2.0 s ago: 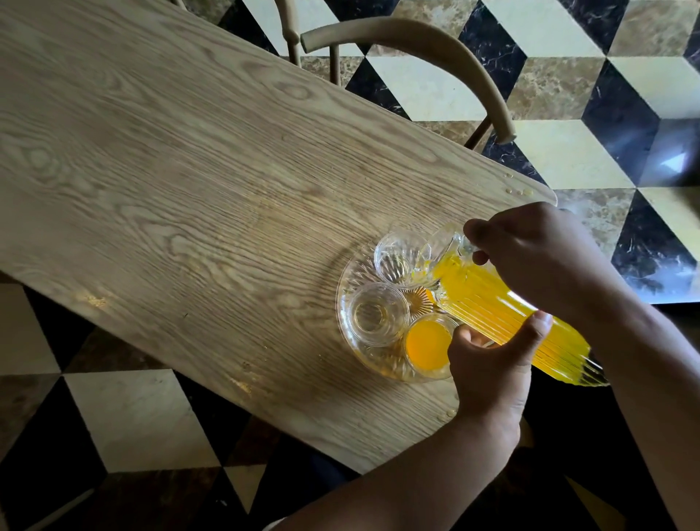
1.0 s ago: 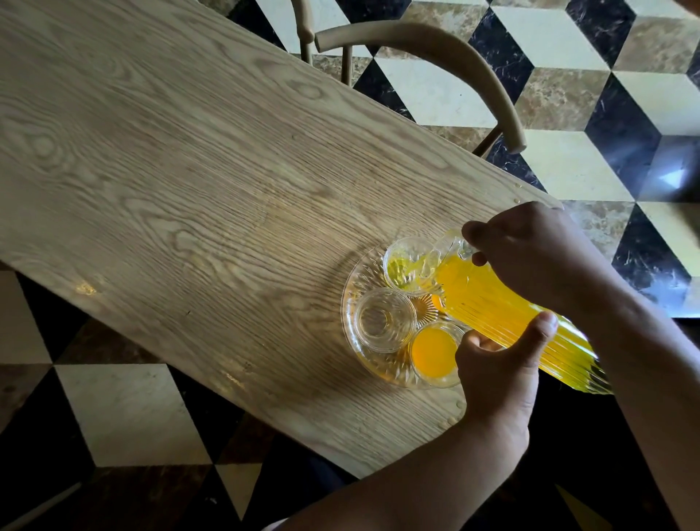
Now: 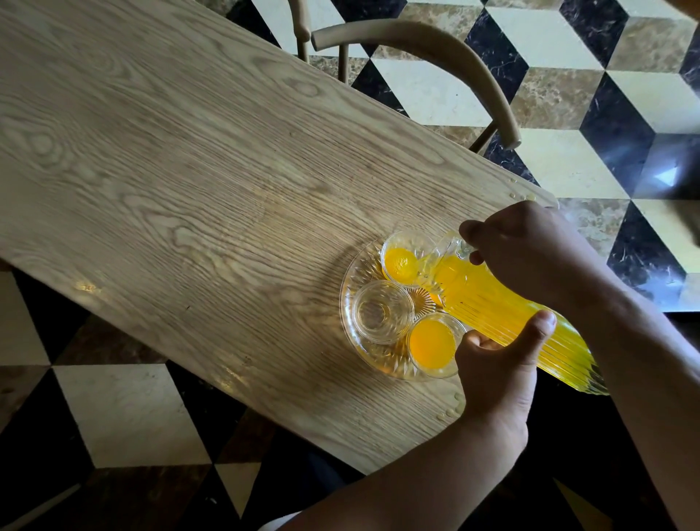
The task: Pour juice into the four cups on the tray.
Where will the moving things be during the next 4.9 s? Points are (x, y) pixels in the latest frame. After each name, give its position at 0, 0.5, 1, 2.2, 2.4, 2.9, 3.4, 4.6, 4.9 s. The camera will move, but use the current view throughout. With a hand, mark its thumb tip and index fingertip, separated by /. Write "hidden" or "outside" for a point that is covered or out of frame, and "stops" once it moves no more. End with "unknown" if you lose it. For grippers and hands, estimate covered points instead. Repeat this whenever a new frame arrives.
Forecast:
ribbed glass pitcher: (507, 312) (509, 314) (512, 314) (505, 337) (494, 358) (478, 378) (467, 375) stops
right hand: (459, 219)/(477, 261) (463, 219)/(477, 261) (464, 216)/(477, 259) (477, 239)/(478, 285) (463, 258)/(466, 308) (444, 279)/(451, 328) (431, 280)/(450, 322) (419, 278)/(439, 321) (421, 277)/(441, 319)

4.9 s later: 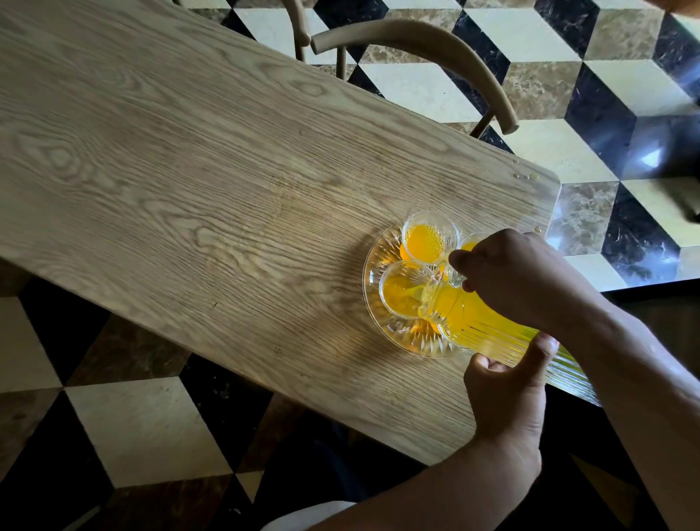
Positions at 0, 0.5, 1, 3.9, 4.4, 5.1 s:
ribbed glass pitcher: (501, 331) (505, 329) (502, 326) (511, 318) (520, 343) (545, 402)
right hand: (450, 247)/(470, 287) (451, 247)/(470, 285) (441, 245)/(463, 282) (416, 239)/(436, 265) (434, 235)/(465, 273) (545, 276)/(532, 323)

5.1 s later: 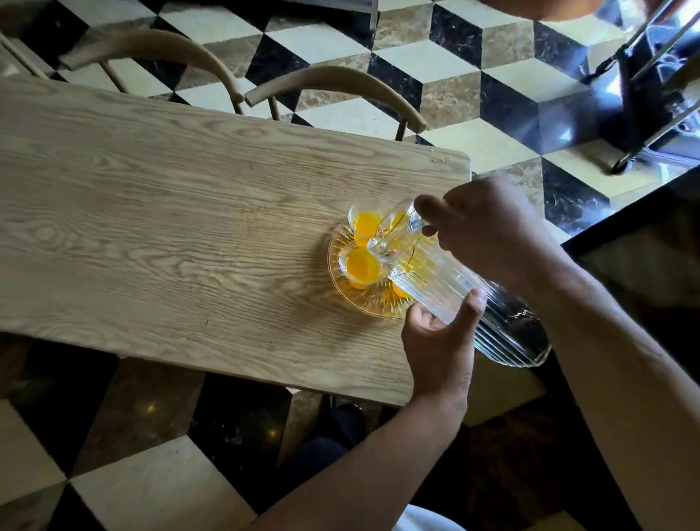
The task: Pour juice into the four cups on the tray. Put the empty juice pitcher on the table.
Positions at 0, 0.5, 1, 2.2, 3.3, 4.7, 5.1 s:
ribbed glass pitcher: (459, 290) (446, 339) (346, 343) (239, 161) (251, 160) (245, 181) (240, 183)
left hand: (482, 294)/(449, 320) (480, 362)/(431, 344) (355, 366)/(329, 324) (243, 219)/(252, 178) (246, 214)/(260, 171) (238, 232)/(258, 178) (225, 233)/(234, 171)
right hand: (422, 196)/(431, 235) (476, 262)/(463, 307) (357, 289)/(350, 321) (228, 140)/(219, 138) (236, 174)/(231, 172) (223, 209)/(223, 201) (233, 214)/(242, 198)

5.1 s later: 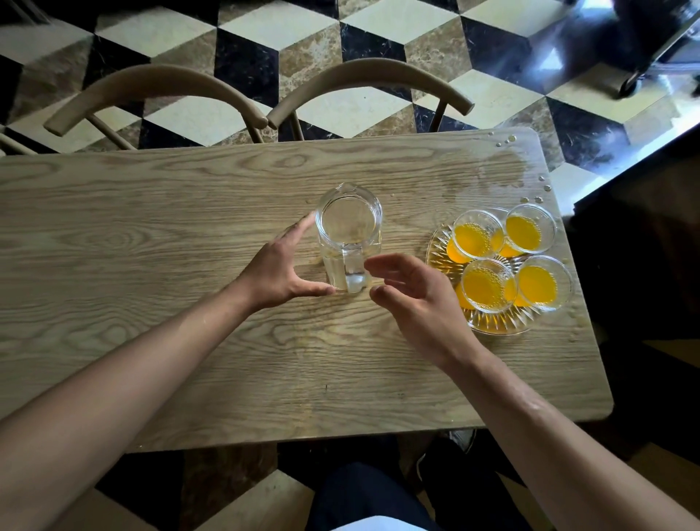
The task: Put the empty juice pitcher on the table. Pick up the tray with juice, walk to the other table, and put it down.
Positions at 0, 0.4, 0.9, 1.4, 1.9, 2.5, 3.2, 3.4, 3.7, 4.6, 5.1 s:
round glass tray: (488, 274) (488, 274) (488, 274) (488, 274) (488, 274) (482, 272) (488, 270) (487, 271) (489, 274) (506, 304) (496, 373)
clear glass cup: (475, 237) (475, 237) (475, 237) (475, 237) (475, 237) (475, 237) (474, 236) (473, 236) (474, 239) (483, 272) (465, 370)
clear glass cup: (486, 286) (486, 286) (486, 286) (486, 286) (486, 286) (486, 286) (487, 286) (487, 287) (487, 291) (514, 337) (524, 436)
clear glass cup: (541, 284) (541, 284) (541, 284) (541, 284) (541, 284) (541, 284) (543, 283) (543, 285) (544, 288) (583, 320) (586, 389)
clear glass cup: (527, 230) (527, 230) (527, 230) (527, 230) (527, 230) (527, 230) (527, 230) (526, 231) (528, 233) (547, 253) (523, 327)
left hand: (335, 296)/(314, 219) (311, 303)/(294, 255) (385, 347)/(381, 318) (431, 326)/(435, 314) (418, 290)/(408, 279) (416, 275)/(407, 267) (418, 279)/(423, 271) (417, 280)/(423, 273) (419, 281)/(425, 273) (431, 325)/(437, 320) (429, 422)/(436, 419)
right hand: (376, 288)/(368, 261) (442, 294)/(435, 266) (557, 297)/(544, 273) (619, 278)/(609, 263) (583, 275)/(578, 267) (547, 262)/(545, 267) (547, 265)/(554, 268) (546, 265)/(553, 269) (547, 266)/(550, 271) (567, 285)/(569, 285) (554, 322)/(551, 326)

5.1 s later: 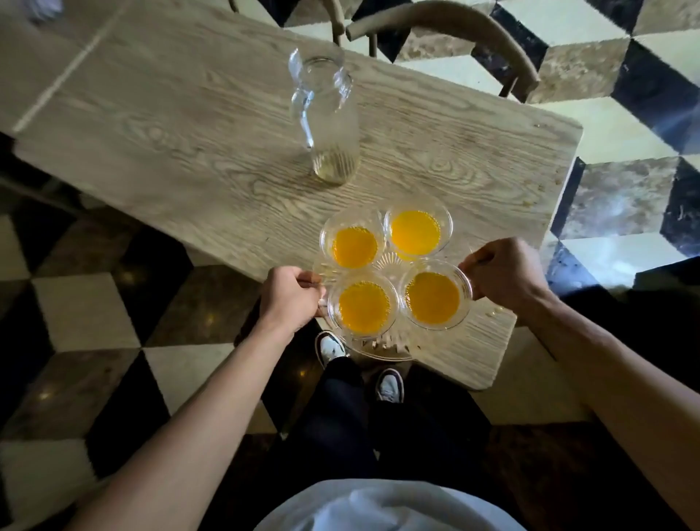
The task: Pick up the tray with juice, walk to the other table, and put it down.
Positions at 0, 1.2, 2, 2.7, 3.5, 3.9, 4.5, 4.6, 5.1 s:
round glass tray: (393, 282) (129, 326) outside outside outside outside outside outside outside
clear glass cup: (353, 241) (57, 320) outside outside outside outside outside outside outside
clear glass cup: (363, 304) (80, 373) outside outside outside outside outside outside outside
clear glass cup: (434, 296) (110, 329) outside outside outside outside outside outside outside
clear glass cup: (418, 229) (70, 281) outside outside outside outside outside outside outside
left hand: (320, 292)/(323, 287) (68, 389)/(67, 378) outside outside outside outside outside outside outside
right hand: (470, 272)/(464, 272) (187, 271)/(171, 281) (49, 263)/(42, 280) outside outside outside outside outside outside

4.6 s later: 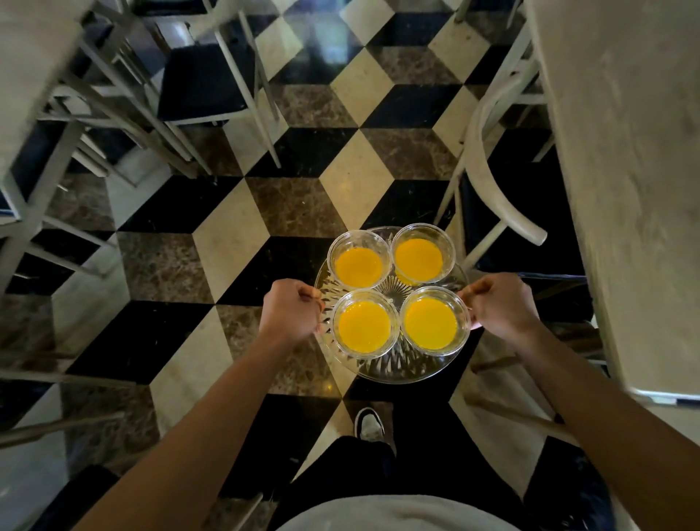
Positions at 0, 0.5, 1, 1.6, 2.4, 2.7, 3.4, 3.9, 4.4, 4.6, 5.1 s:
round glass tray: (393, 304) (401, 229) (416, 168) (416, 119) (395, 50) (394, 40) outside outside outside outside outside
clear glass cup: (359, 262) (369, 192) (383, 134) (388, 86) (377, 22) (374, 12) outside outside outside outside outside
clear glass cup: (364, 325) (376, 247) (390, 186) (390, 132) (374, 64) (371, 51) outside outside outside outside outside
clear glass cup: (433, 322) (439, 241) (449, 178) (445, 129) (421, 60) (417, 48) outside outside outside outside outside
clear glass cup: (421, 255) (426, 183) (437, 125) (438, 81) (421, 17) (416, 8) outside outside outside outside outside
left hand: (312, 303)/(319, 302) (331, 234)/(335, 227) (349, 174)/(353, 170) (353, 122)/(357, 119) (340, 48)/(346, 42) (340, 38)/(345, 30) outside outside outside outside outside
right hand: (468, 296)/(459, 298) (476, 215)/(468, 218) (480, 157)/(476, 160) (476, 113)/(470, 114) (449, 53)/(443, 55) (446, 39)/(438, 39) outside outside outside outside outside

